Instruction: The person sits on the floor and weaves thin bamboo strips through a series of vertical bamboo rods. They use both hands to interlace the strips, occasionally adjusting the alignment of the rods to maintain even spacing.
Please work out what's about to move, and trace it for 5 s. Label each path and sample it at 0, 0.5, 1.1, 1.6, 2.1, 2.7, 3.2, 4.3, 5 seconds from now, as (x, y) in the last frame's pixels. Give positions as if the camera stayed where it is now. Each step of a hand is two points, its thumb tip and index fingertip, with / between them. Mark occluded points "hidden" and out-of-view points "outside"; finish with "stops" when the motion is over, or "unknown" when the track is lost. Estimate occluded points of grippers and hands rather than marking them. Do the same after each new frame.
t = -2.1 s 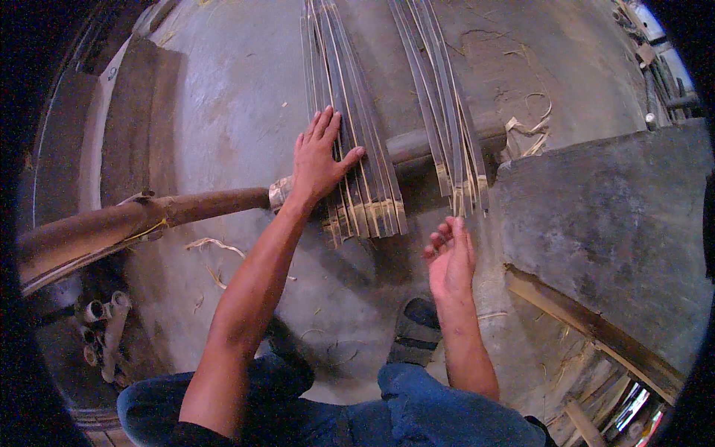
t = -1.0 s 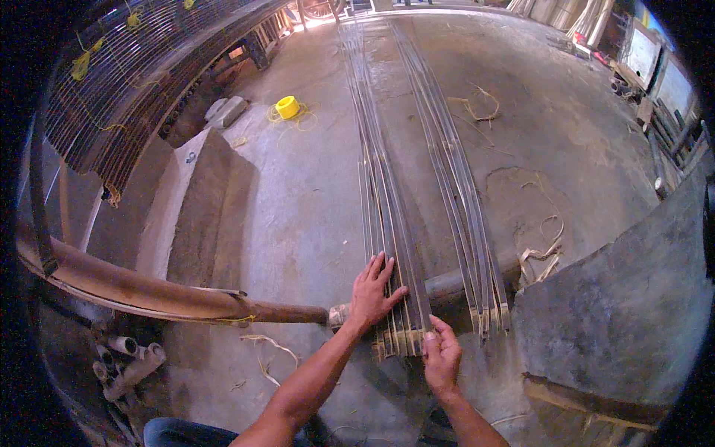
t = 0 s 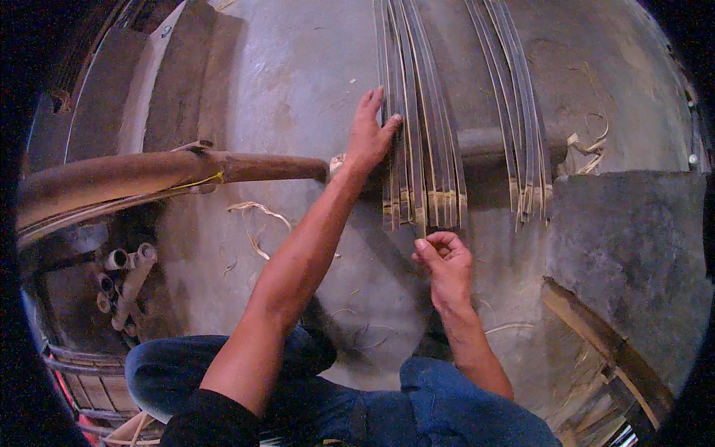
long thin bamboo strip: (411, 112) (414, 109) (409, 103) (417, 105) (417, 111) (422, 114) (428, 114) hidden hidden
long thin bamboo strip: hidden hidden hidden hidden hidden hidden hidden (484, 69) (463, 62)
left hand: (401, 118)/(382, 89) (405, 122)/(388, 100) (407, 118)/(382, 101) (409, 118)/(384, 92) (411, 119)/(410, 93) (409, 116)/(406, 93) (418, 121)/(413, 95) (427, 133)/(414, 101) (423, 131)/(411, 99)
right hand: (424, 242)/(431, 238) (419, 227)/(422, 227) (415, 222)/(414, 223) (422, 223)/(416, 222) (419, 223)/(416, 225) (432, 232)/(427, 231) (445, 229)/(440, 229) (498, 241)/(494, 248) (476, 181)/(482, 174)

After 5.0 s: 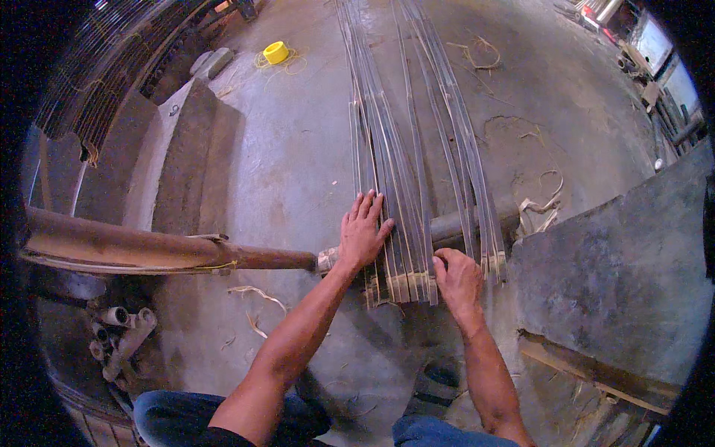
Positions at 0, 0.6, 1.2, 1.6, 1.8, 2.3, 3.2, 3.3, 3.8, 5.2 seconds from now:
long thin bamboo strip: (418, 156) (429, 130) (392, 134) (393, 196) (393, 204) (388, 208) (377, 209) (376, 209) hidden hidden
left hand: (390, 221)/(378, 194) (391, 222)/(379, 195) (392, 221)/(381, 194) (386, 218)/(380, 191) (387, 217)/(381, 192) (381, 212)/(377, 190) (372, 210)/(375, 193) (372, 210)/(374, 193) (367, 213)/(369, 191) (375, 221)/(370, 200)
right hand: (437, 259)/(442, 252) (447, 257)/(454, 243) (419, 256)/(423, 237) (410, 307)/(409, 298) (408, 305)/(407, 304) (408, 302)/(409, 304) (392, 301)/(389, 301) (392, 301)/(391, 302) (430, 304)/(426, 302) (388, 279)/(391, 263)

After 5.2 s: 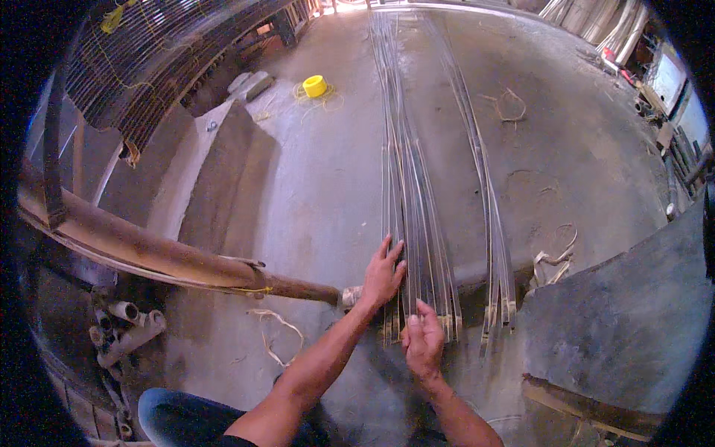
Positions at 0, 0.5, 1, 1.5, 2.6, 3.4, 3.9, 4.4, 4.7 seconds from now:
long thin bamboo strip: (400, 190) (402, 251) (400, 257) (402, 260) hidden hidden hidden hidden hidden
long thin bamboo strip: hidden hidden hidden hidden hidden (486, 247) (469, 191) (437, 204) (436, 246)
left hand: (403, 265)/(400, 244) (395, 248)/(389, 229) (395, 252)/(389, 234) (396, 250)/(386, 233) (416, 264)/(405, 240) (415, 264)/(406, 239) (413, 269)/(408, 242) (428, 280)/(418, 249) (430, 275)/(420, 243)
right hand: (412, 320)/(415, 305) (404, 348)/(407, 338) (399, 346)/(404, 342) (402, 337)/(404, 335) (469, 352)/(466, 350) (489, 327)/(493, 328) (458, 332)/(463, 304) (453, 318)/(452, 304) (443, 343)/(445, 331)

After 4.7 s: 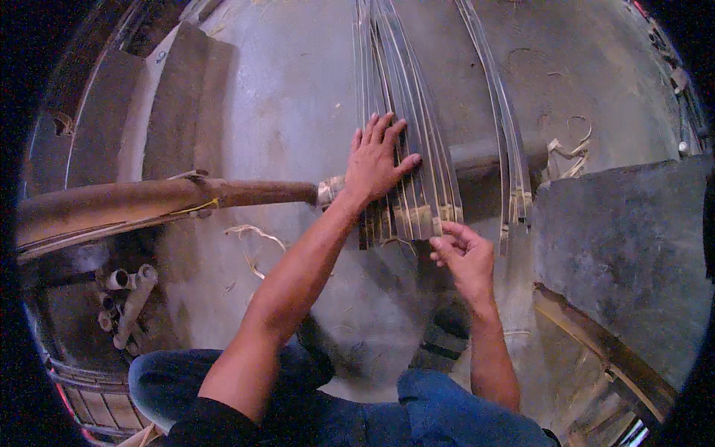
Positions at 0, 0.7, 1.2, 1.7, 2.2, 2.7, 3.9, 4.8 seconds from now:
long thin bamboo strip: (419, 117) (419, 132) (412, 134) (430, 130) (437, 136) (439, 135) hidden hidden
long thin bamboo strip: hidden hidden hidden hidden hidden hidden (449, 65) (456, 113)
left hand: (415, 154)/(400, 118) (408, 145)/(398, 116) (402, 143)/(395, 116) (416, 151)/(395, 116) (417, 153)/(427, 126) (416, 153)/(426, 127) (440, 172)/(423, 134) unknown
right hand: (439, 234)/(439, 219) (440, 242)/(447, 236) (428, 232)/(426, 236) (438, 225)/(439, 228) (450, 230)/(449, 233) (453, 230)/(454, 231) (473, 234)/(470, 215) (482, 242)/(484, 231)

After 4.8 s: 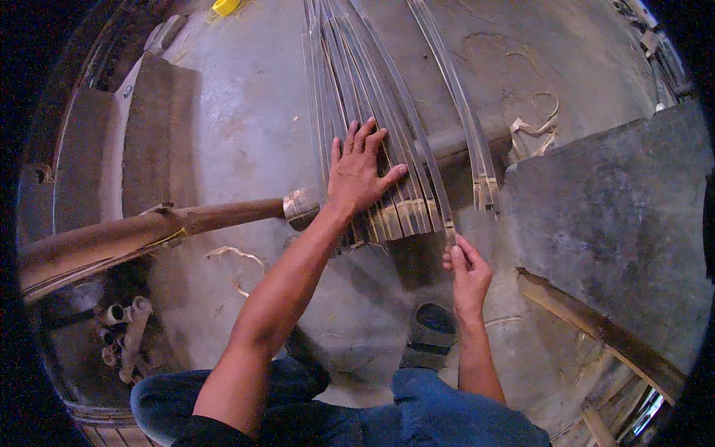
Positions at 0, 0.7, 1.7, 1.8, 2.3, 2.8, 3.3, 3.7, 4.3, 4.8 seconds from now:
long thin bamboo strip: hidden (460, 105) (341, 105) (346, 114) (350, 133) (388, 118) (414, 110) (418, 117) (417, 121) (427, 113)
right hand: (454, 241)/(456, 229) (476, 210)/(466, 208) (383, 220)/(386, 193) (378, 231)/(382, 204) (385, 253)/(385, 238) (425, 246)/(422, 220) (454, 230)/(453, 221) (451, 226)/(449, 219) (450, 232)/(448, 225) (448, 226)/(447, 222)

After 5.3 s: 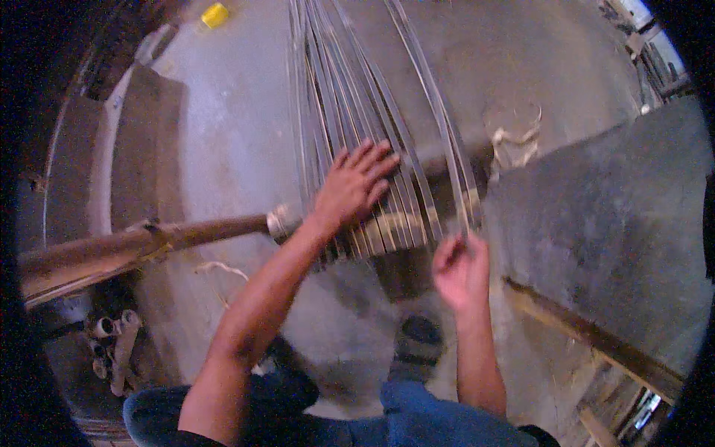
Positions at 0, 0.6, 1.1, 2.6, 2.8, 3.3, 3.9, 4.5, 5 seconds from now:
long thin bamboo strip: (438, 117) (337, 44) (306, 71) (325, 161) (326, 163) (317, 166) (319, 161) hidden hidden
long thin bamboo strip: hidden (441, 119) (441, 119) (441, 119) (441, 119) (441, 119) (441, 119) (441, 119) (398, 60)
left hand: (387, 184)/(398, 157) (391, 183)/(376, 146) (378, 174)/(371, 142) (317, 160)/(296, 141) stops
right hand: (473, 238)/(461, 239) (383, 252)/(387, 217) (349, 260)/(351, 229) (357, 273)/(362, 268) (357, 269)/(363, 265) (348, 263)/(355, 259) (346, 257)/(351, 255) (431, 247)/(431, 243) (429, 218)/(428, 191)

